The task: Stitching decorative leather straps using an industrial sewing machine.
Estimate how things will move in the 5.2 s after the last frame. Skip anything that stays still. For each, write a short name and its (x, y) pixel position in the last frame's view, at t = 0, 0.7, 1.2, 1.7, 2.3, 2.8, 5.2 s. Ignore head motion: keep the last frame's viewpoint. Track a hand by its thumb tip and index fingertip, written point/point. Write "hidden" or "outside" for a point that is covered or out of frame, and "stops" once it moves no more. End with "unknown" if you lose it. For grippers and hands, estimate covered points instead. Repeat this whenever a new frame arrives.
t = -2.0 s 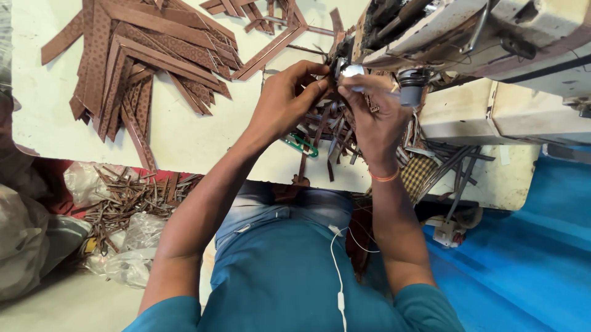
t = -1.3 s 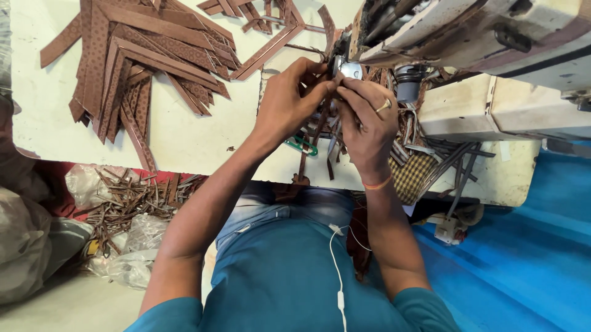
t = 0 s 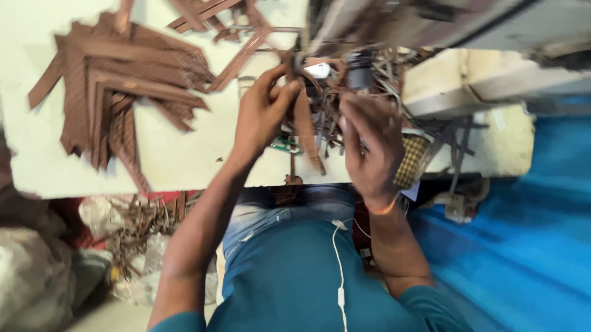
green thread snips: (284, 145) (284, 145) (309, 150) (296, 108) (295, 101) (289, 128) (303, 146)
brown V-shaped leather strap: (303, 106) (291, 88) (314, 86) (319, 80) (318, 78) (323, 84) hidden
left hand: (294, 86)/(292, 72) (272, 79)/(252, 53) (282, 71)/(285, 56) (275, 82)/(271, 78) (270, 88)/(267, 83) (205, 9)/(198, 35) (263, 70)/(266, 81)
right hand: (346, 119)/(345, 102) (287, 159)/(288, 142) (321, 155)/(313, 148) (306, 109)/(287, 118) (306, 106)/(291, 116) (300, 140)/(295, 143) unknown

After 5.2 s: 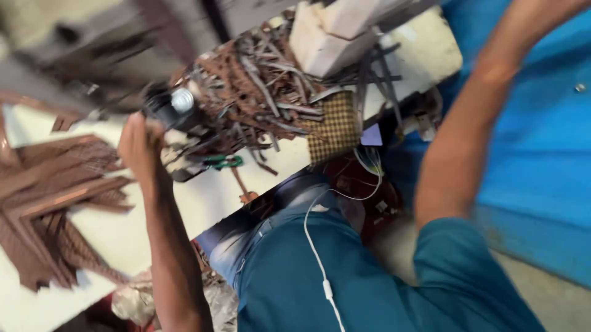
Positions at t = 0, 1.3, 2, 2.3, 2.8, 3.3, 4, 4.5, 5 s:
left hand: (139, 118)/(150, 125) (196, 177)/(198, 174) (197, 176)/(199, 173) (198, 175)/(199, 173) (197, 172)/(199, 169) (201, 174)/(201, 170) (207, 178)/(205, 175) stops

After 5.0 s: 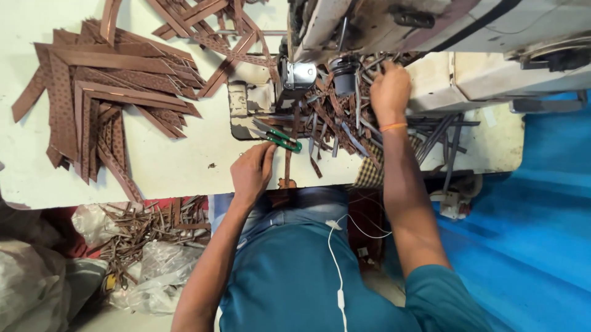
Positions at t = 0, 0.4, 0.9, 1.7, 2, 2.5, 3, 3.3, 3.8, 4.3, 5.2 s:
brown V-shaped leather strap: (87, 90) (87, 90) (87, 90) (87, 90) (106, 93) (65, 106) (133, 99) (140, 93) (219, 154) (306, 170) (305, 162)
thin brown leather strip: hidden (388, 60) (277, 172) (296, 168) (294, 163) (294, 164) (303, 166) (305, 165) (308, 170) (298, 164) (294, 153)
left hand: (273, 148)/(271, 146) (266, 151)/(264, 147) (265, 169)/(264, 154) (101, 104)/(84, 97) (104, 103)/(89, 99) (73, 130)/(55, 121) (139, 107)/(122, 88) (140, 101)/(125, 93) (204, 154)/(213, 155) (290, 166)/(292, 154) (290, 157)/(292, 152)
right hand: (381, 70)/(384, 62) (388, 57)/(396, 54) (284, 162)/(284, 153) (292, 169)/(287, 160) (293, 169)/(288, 161) (292, 169)/(288, 163) (300, 172)/(296, 157) (306, 169)/(298, 162) (305, 168)/(297, 166) (298, 172)/(289, 169) (298, 172)/(291, 163)

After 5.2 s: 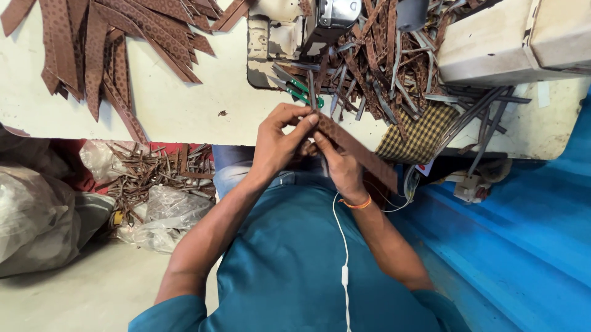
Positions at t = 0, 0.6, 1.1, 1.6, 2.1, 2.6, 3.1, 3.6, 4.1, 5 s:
brown V-shaped leather strap: (325, 126) (324, 108) (323, 138) (330, 144) (327, 138) (324, 138) (329, 145) (335, 151) (332, 150) (338, 154)
thin brown leather strip: (315, 115) (316, 120) (328, 121) (333, 125) (323, 149) (324, 126) (335, 123) (336, 125) (335, 123) (338, 127)
left hand: (311, 119)/(312, 114) (309, 104)/(311, 96) (318, 134)/(323, 126) (322, 146)/(328, 131) (315, 138)/(323, 128) (314, 136)/(322, 127) (324, 141)/(326, 133) (325, 148)/(328, 135) (323, 153)/(324, 136) (329, 156)/(320, 146)
right hand: (317, 137)/(310, 127) (321, 149)/(319, 137) (335, 140)/(331, 126) (341, 127)/(337, 120) (329, 172)/(322, 148) (327, 156)/(322, 151) (329, 144)/(337, 136) (344, 119)/(347, 104) (339, 129)/(340, 108) (341, 117)/(350, 94)

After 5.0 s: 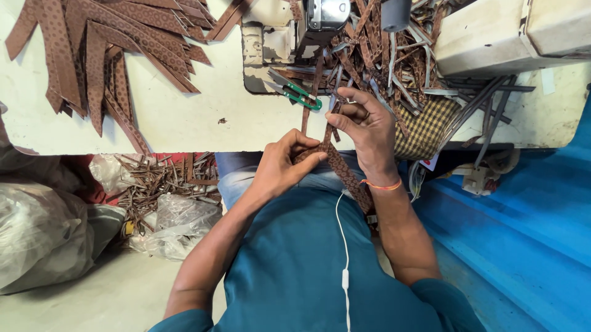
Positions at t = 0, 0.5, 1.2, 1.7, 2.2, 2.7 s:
brown V-shaped leather strap: (331, 154) (331, 152) (314, 133) (325, 72) (314, 40) (319, 29)
thin brown leather strip: (330, 127) (331, 124) (310, 104) (324, 26) (299, 10) (301, 2)
left hand: (322, 156)/(313, 147) (323, 153)/(314, 147) (306, 135)/(298, 124) (314, 71)/(314, 52) (297, 27)/(285, 7) (297, 18)/(287, 5)
right hand: (331, 117)/(340, 93) (333, 116)/(344, 92) (319, 142)/(319, 133) (316, 97)/(331, 60) (308, 59)/(314, 17) (310, 48)/(312, 3)

